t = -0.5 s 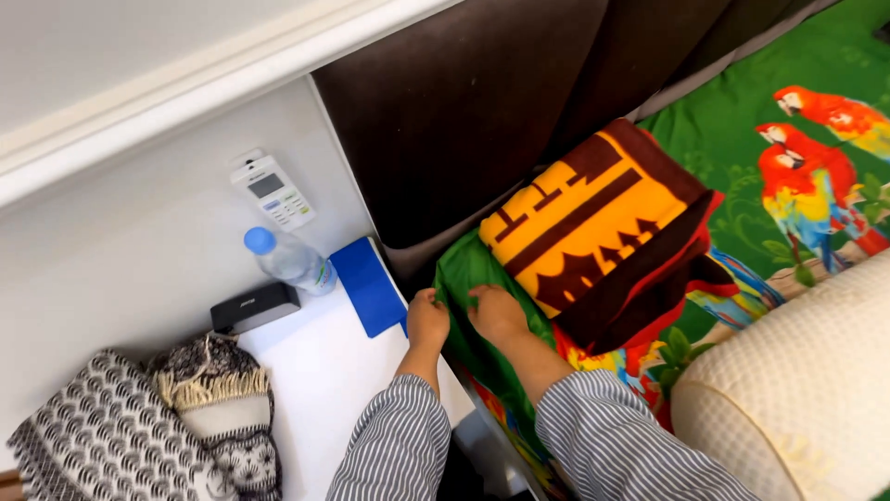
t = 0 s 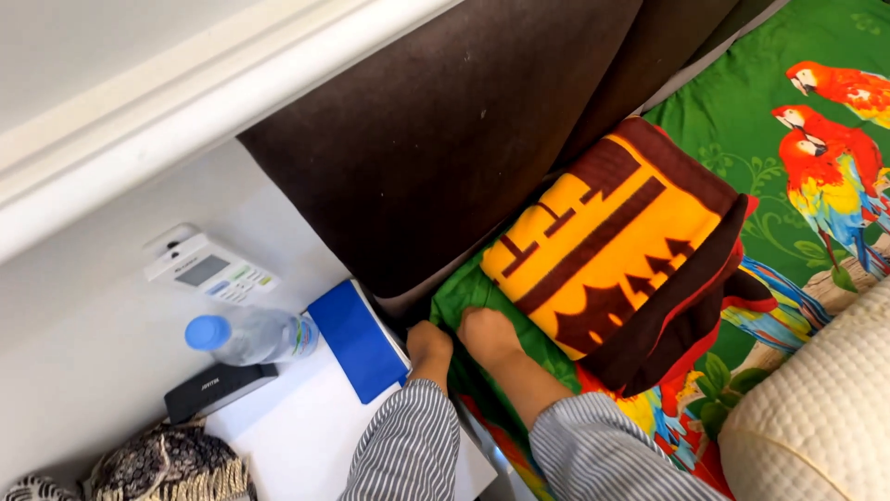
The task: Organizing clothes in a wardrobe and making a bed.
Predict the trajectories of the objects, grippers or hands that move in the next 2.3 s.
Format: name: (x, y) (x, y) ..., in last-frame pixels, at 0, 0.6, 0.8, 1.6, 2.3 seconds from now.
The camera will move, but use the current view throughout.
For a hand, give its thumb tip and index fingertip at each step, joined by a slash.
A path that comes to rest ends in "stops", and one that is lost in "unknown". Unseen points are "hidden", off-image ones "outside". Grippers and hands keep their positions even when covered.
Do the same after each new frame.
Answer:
folded orange and brown blanket: (619, 257) (619, 257) (619, 257) (630, 259) (664, 330)
green parrot-print bed sheet: (772, 244) (778, 234) (791, 240) (806, 259) (806, 259)
left hand: (440, 334)/(435, 334) (440, 303)/(440, 310) (442, 310)/(444, 318) (566, 299)/(519, 305) (678, 409)/(681, 406)
right hand: (466, 324)/(470, 322) (439, 307)/(446, 310) (445, 304)/(447, 303) (598, 316)/(613, 291) (731, 384)/(705, 366)

